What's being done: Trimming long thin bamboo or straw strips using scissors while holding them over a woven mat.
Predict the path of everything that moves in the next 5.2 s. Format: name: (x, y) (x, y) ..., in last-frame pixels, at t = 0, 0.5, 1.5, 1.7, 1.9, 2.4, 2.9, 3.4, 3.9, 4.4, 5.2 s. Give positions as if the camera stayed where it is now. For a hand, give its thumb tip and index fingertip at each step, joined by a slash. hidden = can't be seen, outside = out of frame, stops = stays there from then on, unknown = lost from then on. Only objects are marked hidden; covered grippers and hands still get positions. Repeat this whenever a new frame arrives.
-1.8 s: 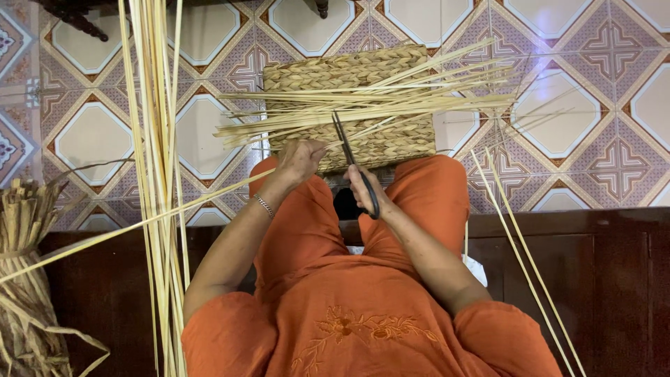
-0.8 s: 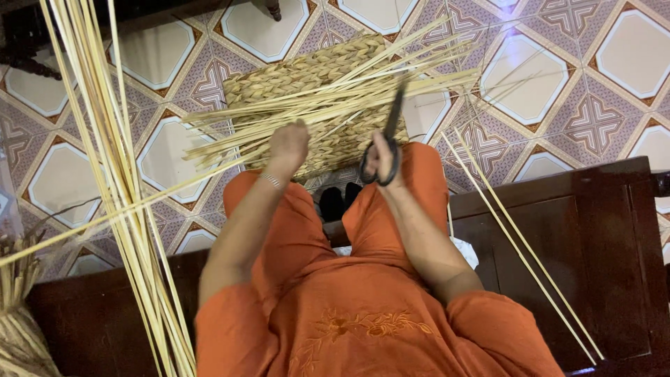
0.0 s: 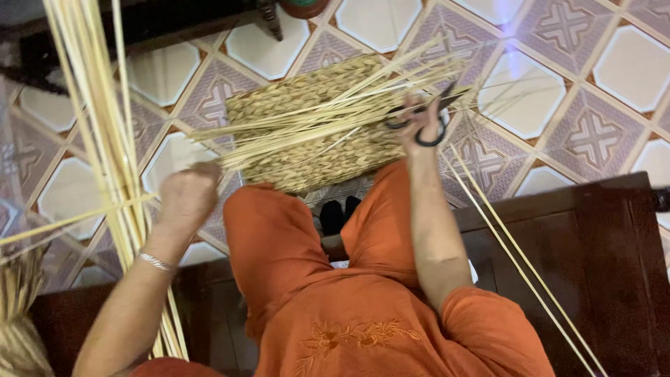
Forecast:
black scissors: (429, 111) (440, 111) (402, 127) (427, 127) (433, 126) (421, 126) (410, 158) (427, 152) (430, 153) (423, 154) (460, 138)
long thin bamboo strip: (199, 180) (94, 197) (268, 138) (269, 140) (263, 141) (252, 134) (283, 130) (281, 138) (280, 142) (268, 139) (260, 152)
long thin bamboo strip: (178, 188) (87, 207) (216, 139) (215, 141) (211, 145) (238, 135) (263, 133) (256, 139) (261, 143) (254, 141) (243, 152)
left hand: (203, 176)/(208, 176) (146, 168)/(147, 158) (341, 126)/(342, 124) (336, 126)/(338, 125) (341, 125)/(341, 125) (339, 115)/(342, 110) (362, 102)/(366, 102) (403, 123)/(399, 123) (397, 128)/(397, 127) (397, 128)/(389, 130) (407, 135)/(404, 135)
right hand: (439, 98)/(424, 96) (432, 96)/(431, 90) (385, 122)/(388, 109) (412, 112)/(418, 109) (412, 114)/(426, 104) (415, 119)/(406, 114) (416, 160)/(398, 151) (435, 152)/(415, 154) (434, 154)/(416, 160) (424, 152)/(409, 168) (424, 139)/(441, 125)

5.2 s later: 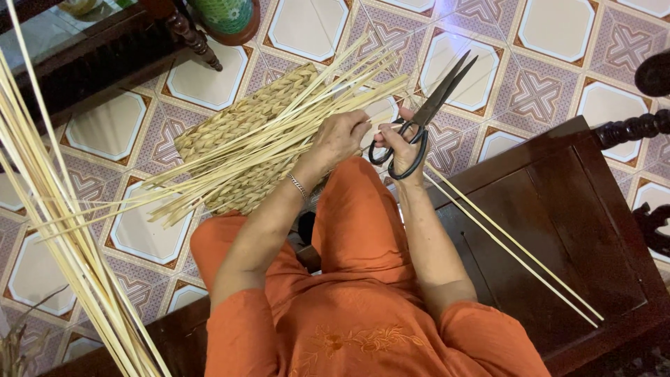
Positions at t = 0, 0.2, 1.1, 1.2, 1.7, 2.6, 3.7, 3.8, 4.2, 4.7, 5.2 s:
black scissors: (420, 119) (423, 121) (429, 120) (458, 135) (614, 308) (636, 309) (409, 134) (397, 136) (360, 139) (325, 136) (378, 101)
long thin bamboo strip: (225, 173) (221, 171) (223, 177) (249, 172) (436, 196) (492, 224) (448, 198) stops
long thin bamboo strip: (209, 176) (205, 176) (208, 181) (217, 179) (208, 109) (170, 164) (115, 321) (108, 327) (59, 315) (16, 274) (215, 177)
long thin bamboo strip: hidden hidden hidden hidden hidden hidden hidden hidden (102, 293) (42, 330) (246, 161)
left hand: (368, 127)/(366, 128) (372, 125)/(374, 123) (369, 127)/(369, 123) (363, 124)/(366, 126) (320, 106)/(330, 105) (240, 135)/(235, 133) (108, 187)/(98, 191) (97, 186)/(93, 187) (55, 188)/(55, 190) (50, 143)/(46, 125) (288, 133)/(298, 132)
right hand: (386, 127)/(400, 110) (391, 126)/(408, 110) (398, 123)/(412, 109) (426, 132)/(441, 121) (592, 286)/(604, 285) (633, 298)/(641, 318) (388, 143)/(393, 137) (377, 145)/(381, 139) (340, 149)/(344, 139) (309, 144)/(308, 132) (370, 86)/(365, 91)

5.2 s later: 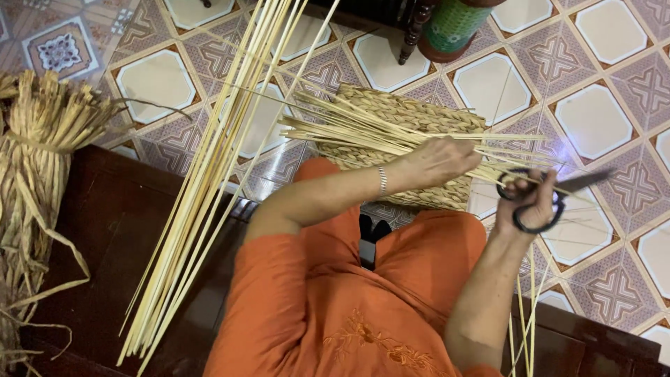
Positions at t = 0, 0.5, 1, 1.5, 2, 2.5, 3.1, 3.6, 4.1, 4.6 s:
black scissors: (550, 192) (571, 230) (545, 229) (598, 253) (601, 256) (540, 229) (435, 191) (403, 194) (382, 205) (408, 205)
long thin bamboo strip: (366, 132) (368, 129) (374, 130) (375, 128) (379, 130) (344, 106) (290, 133) (265, 153) (245, 177) (239, 169)
long thin bamboo strip: (398, 141) (429, 155) (430, 157) (426, 153) (431, 156) (382, 117) (329, 139) (299, 156) (275, 178) (265, 168)
left hand: (453, 151)/(462, 158) (505, 181)/(510, 176) (538, 208)/(536, 194) (458, 171)/(467, 161) (462, 180)/(465, 169) (444, 128)/(448, 129) (405, 143)/(407, 142) (375, 165)/(376, 164) (349, 180)/(347, 189) (351, 164)/(344, 168)
right hand: (558, 176)/(544, 175) (573, 211)/(572, 211) (537, 208)/(537, 199) (600, 232)/(601, 230) (603, 235)/(601, 232) (548, 223)/(528, 214) (442, 194)/(424, 184) (405, 198)/(389, 208) (380, 203)/(370, 212) (407, 202)/(390, 204)

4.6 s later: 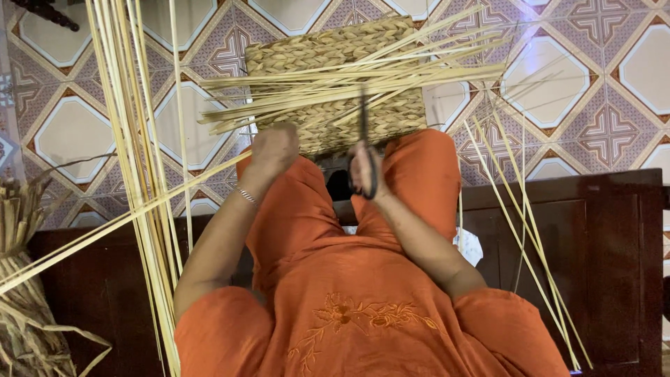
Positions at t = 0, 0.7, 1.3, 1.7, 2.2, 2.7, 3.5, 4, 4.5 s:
black scissors: (364, 147) (441, 115) (445, 112) (484, 82) (478, 85) (527, 72) (469, 96) stops
long thin bamboo strip: (183, 187) (220, 108) (220, 105) (164, 120) (106, 149) (58, 159) (202, 83) (237, 78) (242, 80)
long thin bamboo strip: (209, 175) (251, 107) (252, 101) (239, 105) (214, 111) (244, 99) (315, 86) (324, 82) (327, 85)
left hand: (293, 131)/(289, 139) (328, 106)/(332, 115) (344, 109)/(345, 111) (216, 106)/(222, 114) (144, 125)/(144, 132) (99, 128)/(100, 138) (339, 83)/(341, 91) (383, 86)/(382, 79) (376, 90)/(377, 82)
right hand: (361, 145)/(349, 154) (437, 102)/(425, 102) (441, 101)/(433, 99) (493, 70)/(473, 71) (506, 68)/(475, 75) (527, 54)/(518, 56) (455, 79)/(463, 71) (455, 80)/(452, 74) (455, 83)/(454, 76)

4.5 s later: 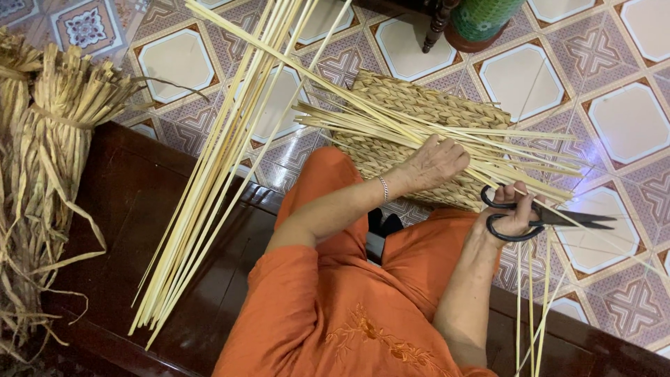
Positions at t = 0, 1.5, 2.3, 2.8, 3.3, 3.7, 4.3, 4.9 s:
black scissors: (537, 215) (513, 207) (509, 224) (548, 223) (557, 231) (568, 265) outside outside
long thin bamboo strip: (345, 96) (358, 110) (351, 127) (370, 139) (369, 141) (378, 115) (431, 62) (267, 75)
long thin bamboo strip: (414, 136) (373, 118) (360, 131) (380, 143) (386, 149) (424, 154) (540, 304) (521, 351)
left hand: (456, 163)/(461, 157) (491, 171)/(479, 174) (484, 185)/(484, 189) (506, 198)/(516, 196) (503, 204)/(507, 204) (507, 170)/(515, 174) (516, 98)/(518, 101) (377, 64)/(389, 48)
right hand: (530, 192)/(531, 186) (520, 209)/(493, 204) (516, 222)/(487, 223) (528, 207)/(539, 203) (528, 214)/(547, 211) (555, 238)/(567, 241) outside outside

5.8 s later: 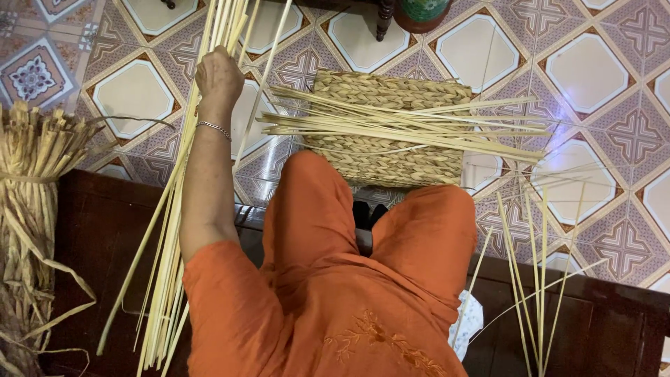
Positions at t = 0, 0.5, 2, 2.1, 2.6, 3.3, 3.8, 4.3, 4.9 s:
black scissors: (531, 304) (532, 178) (475, 93) (498, 109) (564, 171) (566, 177) (520, 162) (533, 162) (594, 176)
long thin bamboo strip: (167, 188) (167, 154) (240, 95) (246, 102) (277, 112) (280, 99) (291, 113) (334, 109) (334, 109)
long thin bamboo strip: (188, 183) (177, 204) (316, 91) (333, 101) (397, 135) (410, 138) (408, 131) (420, 98) (459, 95)
left hand: (228, 59)/(226, 59) (229, 58)/(225, 56) (405, 94)/(397, 69) (425, 109)/(409, 75) (417, 108)/(423, 96) (439, 121)/(434, 104) (457, 142)/(464, 138) (452, 141)/(457, 132) (252, 1)/outside
right hand: (656, 336)/(653, 325) (505, 173)/(515, 171) (467, 80)/(461, 80) (491, 95)/(488, 92) (565, 154)/(561, 155) (561, 158)/(562, 157) (520, 146)/(506, 142) (530, 141)/(523, 143) (589, 155)/(582, 155)

